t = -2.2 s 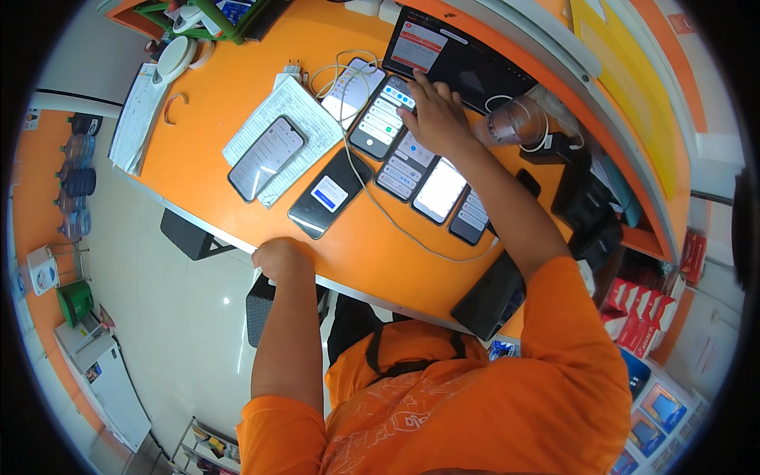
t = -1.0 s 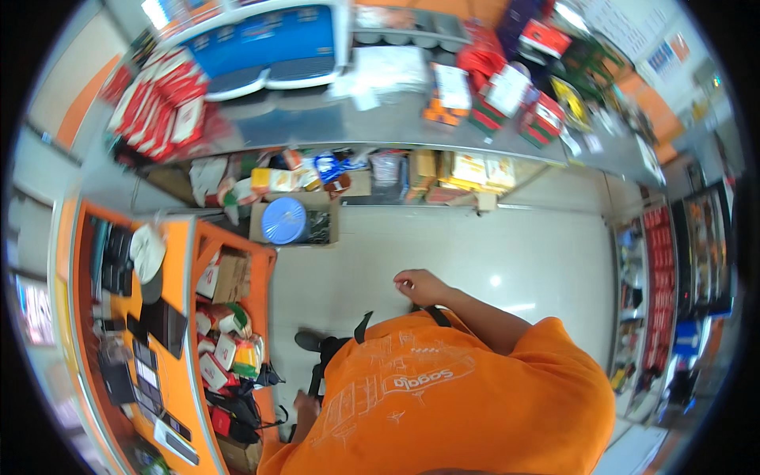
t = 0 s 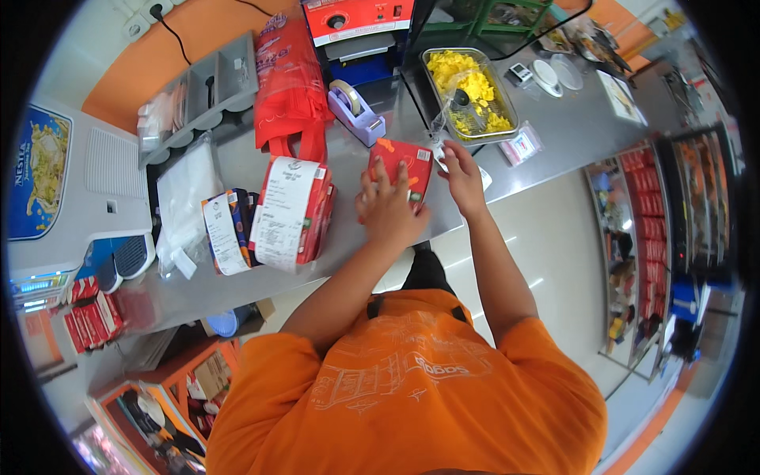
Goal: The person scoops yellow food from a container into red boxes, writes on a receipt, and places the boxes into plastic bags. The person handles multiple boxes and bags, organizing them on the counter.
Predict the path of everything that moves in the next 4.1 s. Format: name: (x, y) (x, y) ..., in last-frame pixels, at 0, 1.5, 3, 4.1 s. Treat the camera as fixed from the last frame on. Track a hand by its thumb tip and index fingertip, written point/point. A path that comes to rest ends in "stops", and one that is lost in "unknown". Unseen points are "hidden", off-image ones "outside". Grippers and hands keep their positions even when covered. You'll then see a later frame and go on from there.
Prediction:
red food box: (399, 170) (390, 185) (372, 202) (361, 207)
left hand: (420, 212)/(398, 168) (408, 218)/(377, 181) (396, 238)/(387, 207) (397, 229)/(379, 201)
right hand: (446, 151)/(440, 145) (408, 207)/(415, 209) (389, 129)/(395, 127) (441, 182)/(443, 169)

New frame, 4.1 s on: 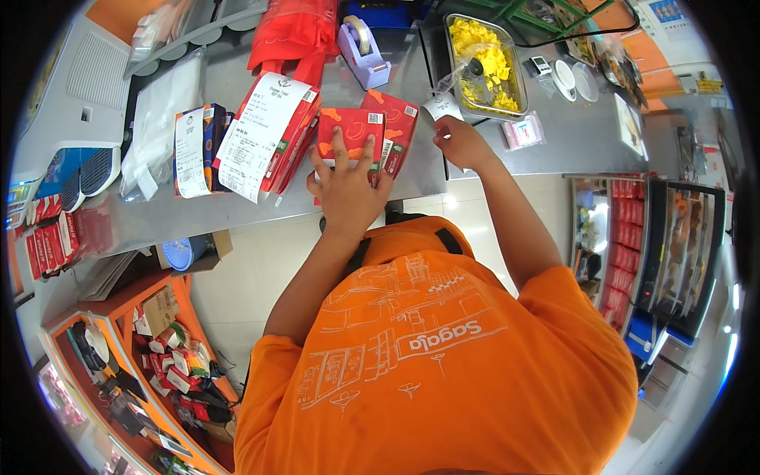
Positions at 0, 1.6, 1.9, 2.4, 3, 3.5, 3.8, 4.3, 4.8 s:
red food box: (350, 142) (378, 119) (384, 110) (395, 115) stops
long white printed receipt: (442, 109) (442, 109) (450, 139) (390, 139) (393, 129) (407, 113) (407, 108) (404, 112) (399, 135)
left hand: (383, 175)/(369, 142) (398, 158)/(392, 121) (396, 140)/(376, 102) (382, 129)/(364, 94) (369, 169)/(374, 142) (381, 158)/(391, 124) (378, 156)/(390, 123) (386, 157)/(394, 124) (392, 161)/(400, 127)
right hand: (435, 140)/(438, 129) (442, 147)/(463, 136) (450, 147)/(449, 146) (391, 167)/(390, 173) (366, 67)/(362, 70) (371, 86)/(368, 90) (372, 95)/(371, 95) (391, 95)/(387, 94) (385, 96)/(379, 98)

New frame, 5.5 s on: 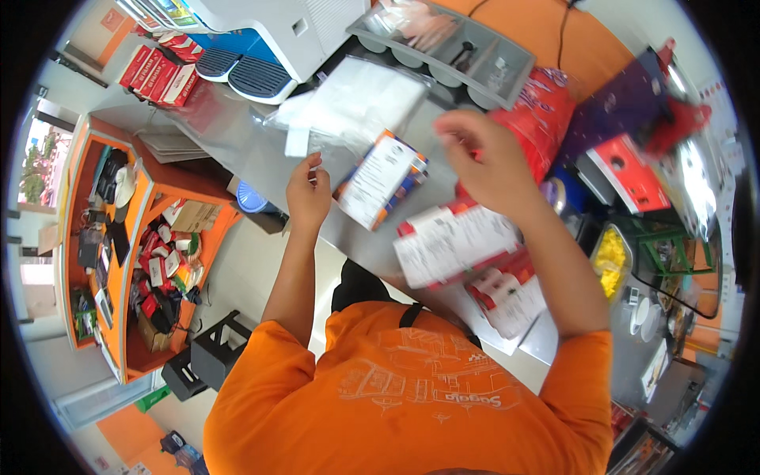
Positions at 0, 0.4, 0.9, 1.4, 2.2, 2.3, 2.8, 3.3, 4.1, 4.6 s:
clear plastic bag: hidden (364, 124) (355, 96) (346, 103) (286, 288) (283, 284) (239, 293) (209, 274) (227, 204) (257, 161)
left hand: (328, 172)/(325, 156) (355, 152)/(352, 131) (375, 140)/(356, 111) (325, 130)/(345, 106) (229, 312)/(235, 297) (228, 305)/(230, 298) (225, 298)/(228, 297) (212, 284)/(220, 288) (181, 213)/(177, 207) (202, 175)/(200, 152)
right hand: (453, 145)/(447, 132) (376, 134)/(374, 127) (374, 81)/(374, 77) (437, 35)/(424, 37) (350, 299)/(348, 290) (353, 293)/(354, 285) (216, 320)/(228, 305) (206, 313)/(219, 293) (263, 209)/(272, 209) (302, 157)/(314, 135)

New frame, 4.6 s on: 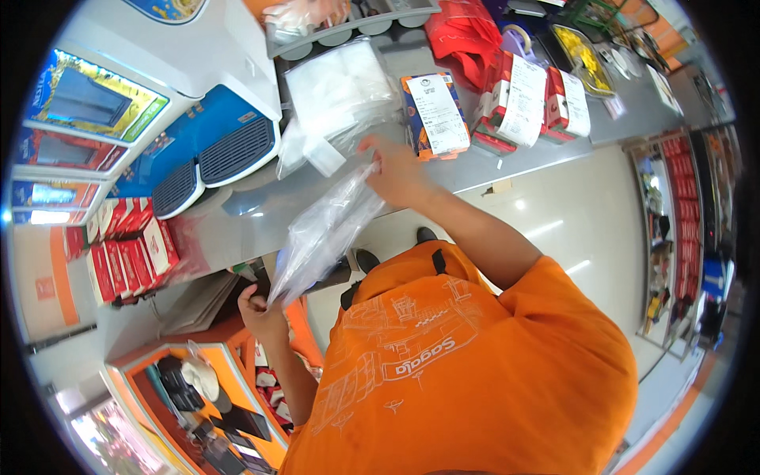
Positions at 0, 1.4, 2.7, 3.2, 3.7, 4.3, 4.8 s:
clear plastic bag: (323, 232) (301, 202) (325, 207) (347, 211) (337, 189) (303, 190) (303, 190)
blue and orange food box with receipt: (435, 115) (435, 115) (435, 115) (435, 115) (435, 115) (435, 118) (456, 183)
left hand: (284, 298)/(261, 284) (248, 219)/(258, 212) (305, 231)/(285, 210) (340, 236)/(333, 184) (310, 207)/(314, 173) (444, 97)/(433, 92) (458, 158)/(439, 157)
right hand: (366, 183)/(356, 158) (358, 189)/(353, 169) (378, 193)/(368, 165) (362, 207)/(343, 193) (386, 201)/(387, 180) (438, 160)/(455, 168) (470, 229)/(464, 219)

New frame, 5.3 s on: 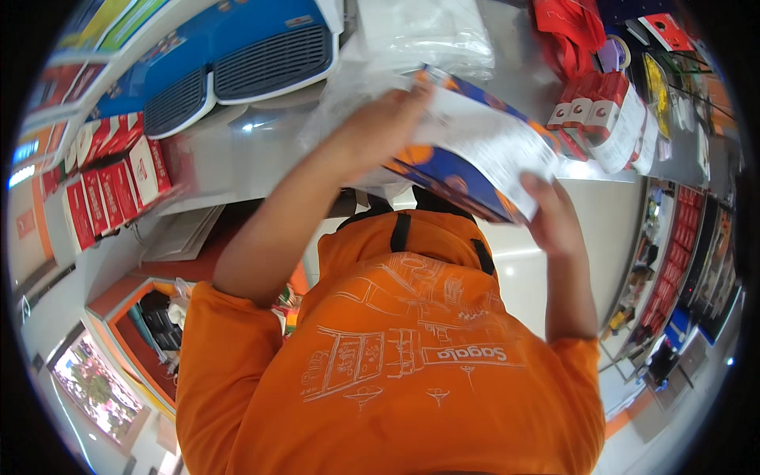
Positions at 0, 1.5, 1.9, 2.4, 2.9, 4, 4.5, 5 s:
clear plastic bag: (344, 119) (408, 160) (399, 166) (385, 171) (379, 168) (345, 162) (351, 168) (348, 169)
blue and orange food box with receipt: (473, 145) (369, 125) (365, 126) (368, 130) (385, 127) (376, 125) (377, 126) (371, 129)
left hand: (430, 87)/(419, 110) (384, 160)/(403, 115) (383, 162)/(399, 115) (318, 141)/(317, 142) (336, 121)/(327, 113) (314, 170)/(304, 142) (323, 169)/(311, 149) (332, 176)/(304, 144)
right hand: (524, 176)/(507, 161) (437, 175)/(432, 165) (425, 194)/(414, 184) (387, 163)/(342, 99) (407, 156)/(356, 113) (378, 160)/(345, 108) (382, 158)/(345, 105) (386, 144)/(378, 98)

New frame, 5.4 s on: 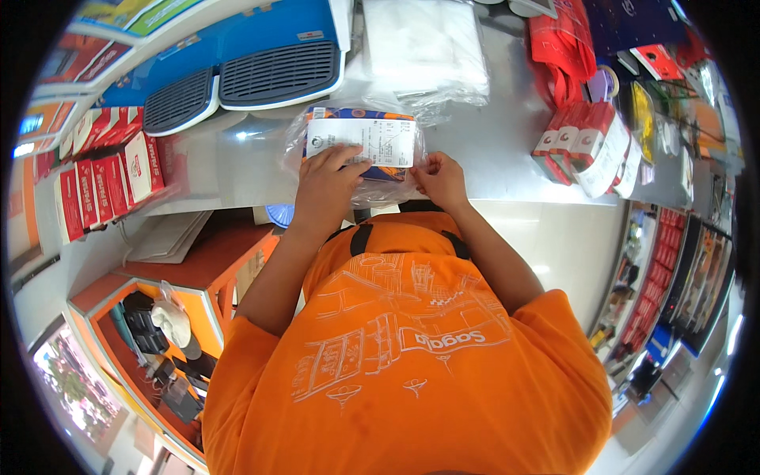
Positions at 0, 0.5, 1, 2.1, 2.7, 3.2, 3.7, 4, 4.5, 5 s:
clear plastic bag: (368, 178) (385, 168) (408, 165) (408, 165) (408, 165) (408, 165) (408, 165) (408, 165) (378, 169) (361, 178)
blue and orange food box with receipt: (360, 142) (359, 140) (350, 161) (364, 158) stops
clear disposable glove: hidden hidden outside (379, 5) (397, 38) (395, 38) (416, 22) (390, 29) (332, 157) hidden
clear disposable glove: hidden hidden hidden outside outside outside outside outside (338, 160) hidden
left hand: (360, 184)/(367, 166) (358, 181)/(364, 156) (363, 186)/(353, 150) outside/(381, 7) (395, 30)/(402, 33) (403, 24)/(401, 29) (413, 27)/(406, 26) (423, 43)/(394, 2) (311, 178)/(284, 138) (307, 209)/(289, 168)
right hand: (416, 174)/(424, 168) (415, 164)/(420, 123) outside outside outside outside outside (453, 27)/(438, 23) (374, 192)/(359, 180) (357, 243)/(382, 217)

